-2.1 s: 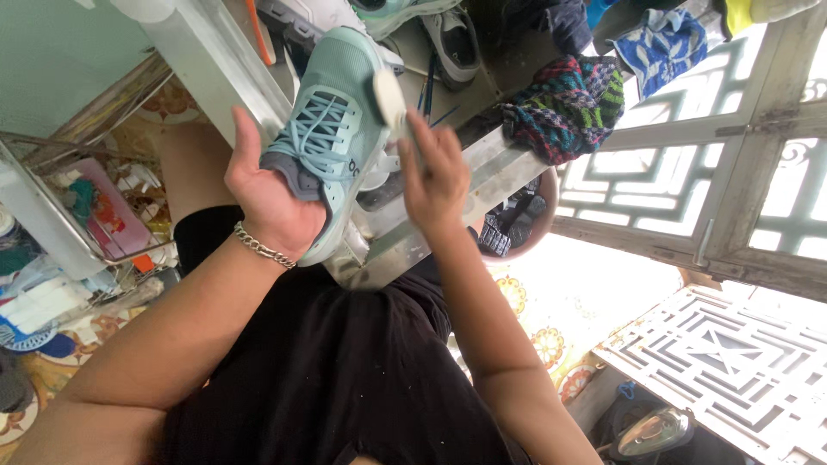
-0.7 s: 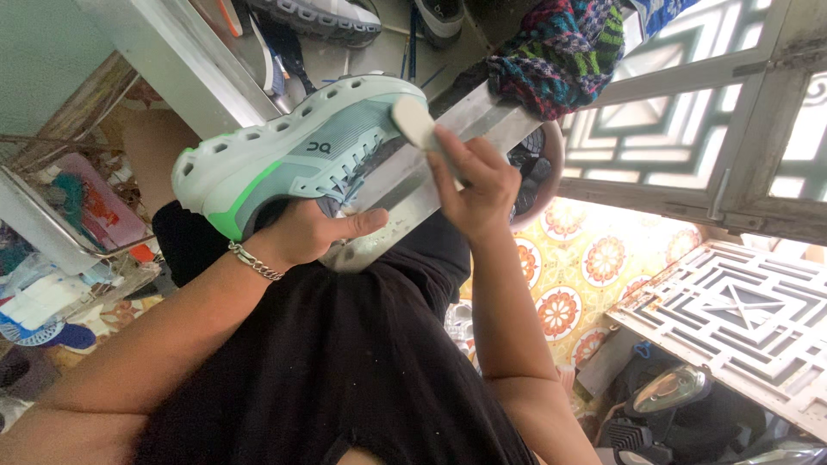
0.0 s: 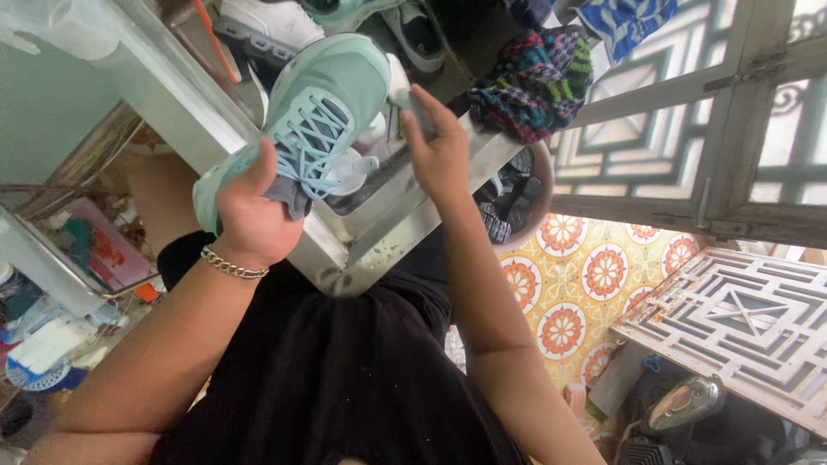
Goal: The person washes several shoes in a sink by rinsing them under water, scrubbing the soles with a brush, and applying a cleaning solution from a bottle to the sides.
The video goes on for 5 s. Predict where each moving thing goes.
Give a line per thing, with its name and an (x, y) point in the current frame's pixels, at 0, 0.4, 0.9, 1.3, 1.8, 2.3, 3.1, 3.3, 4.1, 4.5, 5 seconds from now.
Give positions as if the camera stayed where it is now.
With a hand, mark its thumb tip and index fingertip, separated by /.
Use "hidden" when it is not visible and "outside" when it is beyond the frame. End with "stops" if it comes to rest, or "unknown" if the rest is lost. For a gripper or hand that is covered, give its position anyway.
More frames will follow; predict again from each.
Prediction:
light blue sneaker with green heel: (304, 136) (410, 43) (613, 38) (596, 17) (566, 31) stops
light blue sneaker with green heel: (349, 10) (349, 10) (349, 10) (349, 10) outside (360, 35) (329, 16) (341, 22) (301, 71) (335, 46) (267, 125)
left hand: (269, 145)/(315, 117) (332, 17)/(412, 17) (403, 107)/(400, 92) (342, 30)/outside outside (322, 98)/(333, 88) (306, 17)/(308, 17) (289, 1)/(303, 5) (249, 34)/(282, 41) (236, 36)/(251, 37) (150, 154)/(195, 130)
right hand: (404, 115)/(418, 85) (392, 148)/(429, 76) (609, 72)/(599, 58) (607, 56)/(609, 40) (577, 71)/(637, 42) (443, 64)/(438, 39) (375, 31)/(389, 13) (361, 37)/(377, 10) (327, 104)/(351, 18) (325, 107)/(339, 85) (294, 171)/(290, 163)

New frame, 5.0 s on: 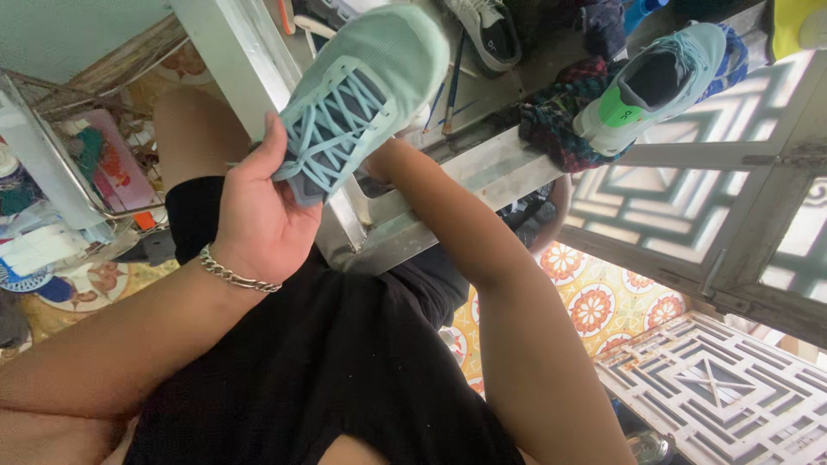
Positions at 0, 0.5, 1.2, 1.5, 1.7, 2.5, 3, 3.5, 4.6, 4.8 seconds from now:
light blue sneaker with green heel: (351, 110) (312, 123) (315, 125) (310, 128) (311, 125) (353, 174) (354, 180) (356, 178) (349, 177) (357, 182)
white round-headed scrub brush: hidden hidden hidden hidden (386, 139) (442, 177) (420, 177) (401, 173) (405, 164) (450, 153)
left hand: (266, 115)/(309, 103) (253, 107)/(294, 87) (251, 107)/(296, 91) (223, 101)/(295, 89) (233, 105)/(287, 86) (384, 207)/(397, 210) (394, 220)/(403, 218) (398, 221)/(408, 212) (393, 222)/(396, 220) (398, 220)/(407, 213)
right hand: (351, 156)/(350, 148) (351, 155)/(349, 146) (351, 152)/(348, 144) (365, 154)/(362, 147) (407, 150)/(405, 138) (439, 209)/(451, 184) (442, 192)/(455, 177) (429, 194)/(444, 177) (417, 196)/(431, 176) (434, 183)/(449, 164)

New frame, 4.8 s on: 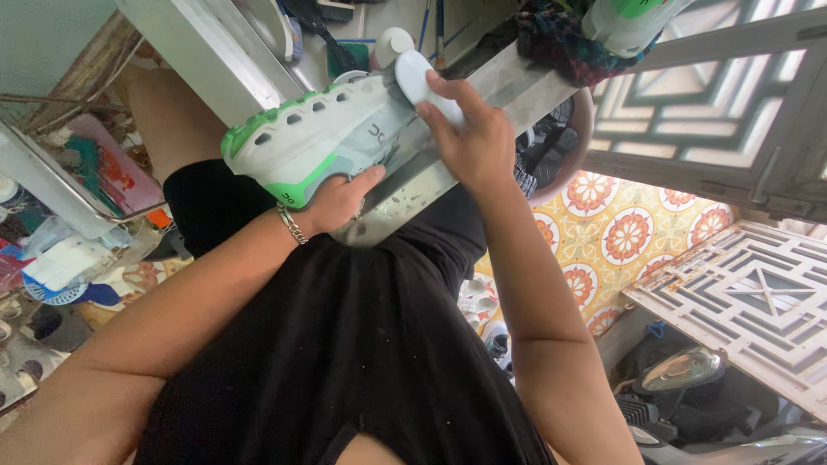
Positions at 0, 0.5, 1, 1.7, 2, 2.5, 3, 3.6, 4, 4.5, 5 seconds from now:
light blue sneaker with green heel: (326, 136) (323, 131) (324, 133) (326, 125) (321, 123) (326, 123) (323, 115) (323, 128) (317, 137) stops
white round-headed scrub brush: (420, 83) (380, 134) (354, 162) (400, 117) (384, 114) (336, 140) (340, 165) (345, 161) (404, 117) (378, 126) (405, 90)
left hand: (377, 170)/(387, 162) (380, 175)/(390, 169) (382, 176)/(393, 164) (387, 196)/(389, 182) (387, 202)/(381, 189) (394, 205)/(379, 175) (383, 207)/(393, 174) (331, 217)/(346, 138) (337, 224)/(357, 158) (342, 232)/(362, 163) (346, 226)/(366, 163)
right hand: (401, 118)/(414, 91) (395, 148)/(403, 121) (386, 166)/(396, 140) (383, 156)/(391, 127) (369, 160)/(377, 132) (356, 157)/(360, 126) (371, 175)/(382, 149) (377, 171)/(392, 145) (407, 140)/(424, 114) (406, 135)/(424, 115) (403, 130)/(419, 102)

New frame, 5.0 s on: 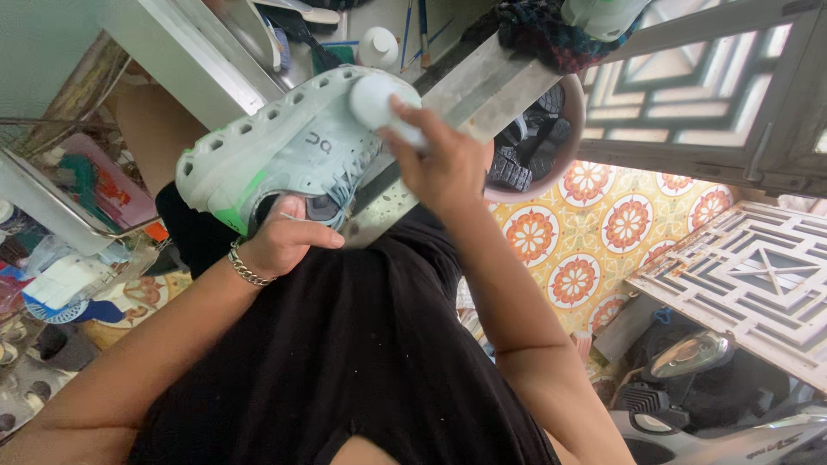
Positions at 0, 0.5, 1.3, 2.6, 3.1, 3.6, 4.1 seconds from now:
light blue sneaker with green heel: (297, 152) (288, 141) (229, 126) (262, 138) (261, 131) (261, 129) (260, 137)
white round-headed scrub brush: (381, 105) (435, 76) hidden (339, 116) (296, 170) (266, 179) (310, 116)
left hand: (333, 240)/(350, 177) (307, 208)/(312, 143) (113, 129)/(218, 85) (136, 112)/(277, 77) (117, 103)/(268, 65) (118, 106)/(279, 76) (116, 107)/(283, 76)
right hand: (383, 143)/(395, 115) (432, 106)/(449, 81) (335, 123)/(337, 113) (338, 155)/(345, 123) (329, 176)/(338, 148) (305, 191)/(306, 160) (312, 162)/(315, 130)

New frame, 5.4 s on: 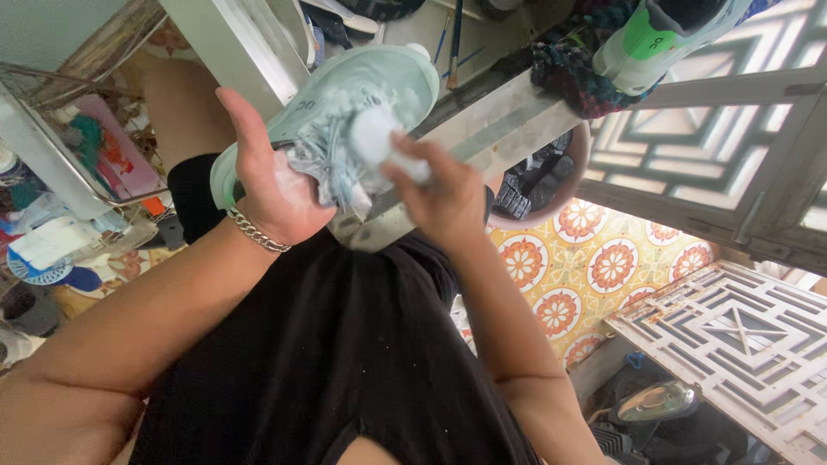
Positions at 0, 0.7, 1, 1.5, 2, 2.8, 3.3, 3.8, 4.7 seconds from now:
light blue sneaker with green heel: (333, 129) (347, 123) (349, 131) (355, 143) (360, 149) (383, 142) (374, 132) (380, 141) (356, 121)
white round-headed scrub brush: (379, 138) (381, 140) (407, 128) (476, 104) (462, 130) (496, 115) (437, 114) (498, 82) (441, 101)
left hand: (212, 86)/(368, 78) (240, 85)/(368, 80) (271, 98)/(374, 91) (296, 122)/(376, 101) (314, 137)/(386, 115) (247, 98)/(367, 93) (236, 73)/(360, 71) (259, 94)/(357, 75) (223, 32)/(360, 39)
right hand: (389, 172)/(402, 145) (408, 154)/(425, 133) (427, 148)/(445, 128) (453, 135)/(470, 121) (457, 157)/(476, 137) (487, 144)/(507, 129) (450, 142)/(472, 124) (473, 126)/(498, 105) (421, 136)/(444, 114)

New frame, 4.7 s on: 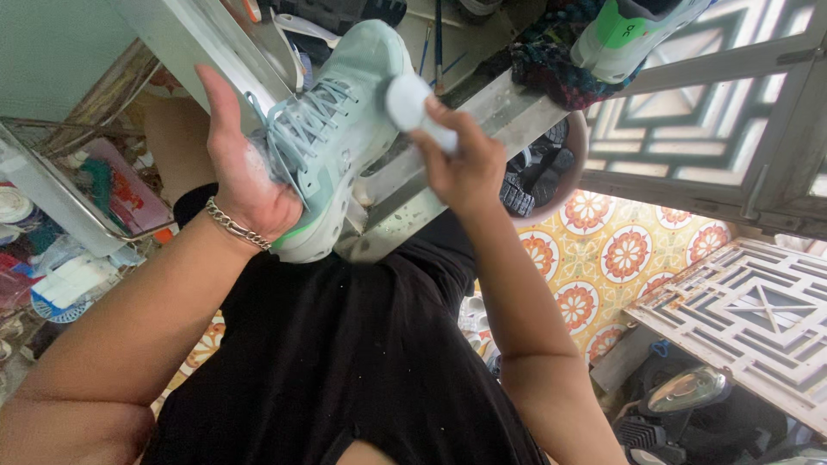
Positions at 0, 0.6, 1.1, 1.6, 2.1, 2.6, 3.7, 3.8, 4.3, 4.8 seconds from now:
light blue sneaker with green heel: (329, 136) (322, 133) (323, 131) (317, 130) (312, 127) (314, 131) (302, 125) (274, 116) (277, 98) (273, 106)
white round-headed scrub brush: (413, 107) (400, 107) (337, 150) (401, 96) (342, 159) (412, 96) (347, 181) (392, 113) (378, 118) (368, 121)
left hand: (190, 66)/(326, 58) (186, 59)/(308, 46) (183, 51)/(297, 35) (185, 51)/(295, 32) (171, 52)/(275, 25) (173, 45)/(285, 24) (137, 48)/(248, 11) (119, 65)/(219, 15) (164, 73)/(267, 48) (139, 115)/(271, 75)
right hand: (398, 143)/(417, 119) (398, 137)/(415, 112) (373, 162)/(379, 131) (388, 137)/(401, 106) (374, 163)/(384, 135) (397, 137)/(410, 108) (369, 183)/(374, 154) (390, 145)/(396, 115) (331, 115)/(325, 92) (376, 126)/(376, 111)

